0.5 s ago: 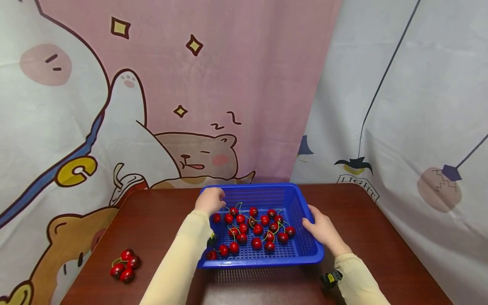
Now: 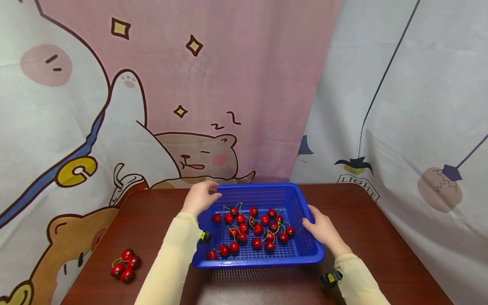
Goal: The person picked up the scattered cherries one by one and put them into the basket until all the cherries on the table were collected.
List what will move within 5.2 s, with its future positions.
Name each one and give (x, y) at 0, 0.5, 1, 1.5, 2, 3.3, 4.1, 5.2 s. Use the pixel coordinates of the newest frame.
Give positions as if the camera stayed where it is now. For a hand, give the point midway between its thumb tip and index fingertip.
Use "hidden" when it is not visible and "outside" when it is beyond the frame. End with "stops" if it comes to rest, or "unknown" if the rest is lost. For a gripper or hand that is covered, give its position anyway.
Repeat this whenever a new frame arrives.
pair of red cherries: (126, 266) (126, 266) (126, 266) (126, 266) (126, 266) (126, 266) hidden (161, 229)
left hand: (222, 192) (207, 188) (181, 193) (161, 209) (140, 226) (118, 259) unknown

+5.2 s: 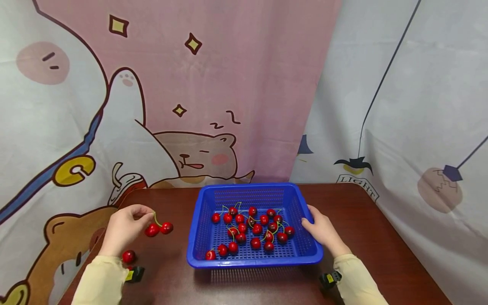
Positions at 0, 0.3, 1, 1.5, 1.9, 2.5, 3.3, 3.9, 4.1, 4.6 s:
pair of red cherries: (159, 229) (173, 220) (207, 211) (222, 216) (222, 223) (221, 229) (216, 231) stops
left hand: (153, 217) (169, 207) (209, 197) (230, 205) (230, 213) (228, 219) (234, 206) (226, 192) (218, 188) (194, 191)

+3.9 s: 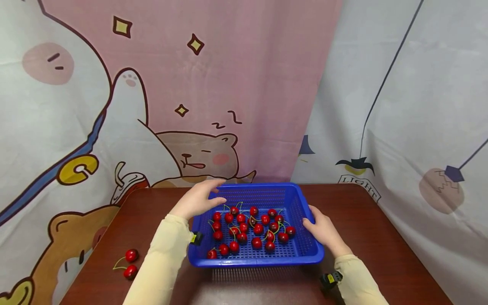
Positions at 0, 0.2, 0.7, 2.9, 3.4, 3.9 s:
left hand: (228, 192) (219, 188) (196, 191) unknown

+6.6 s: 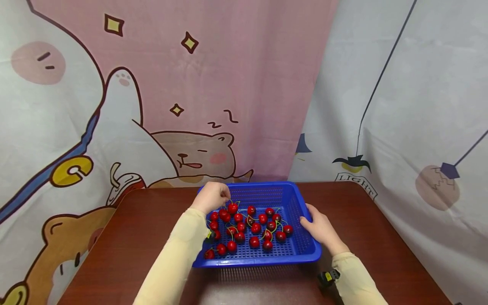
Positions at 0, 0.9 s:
pair of red cherries: (228, 211) (227, 223)
left hand: (230, 201) (227, 213)

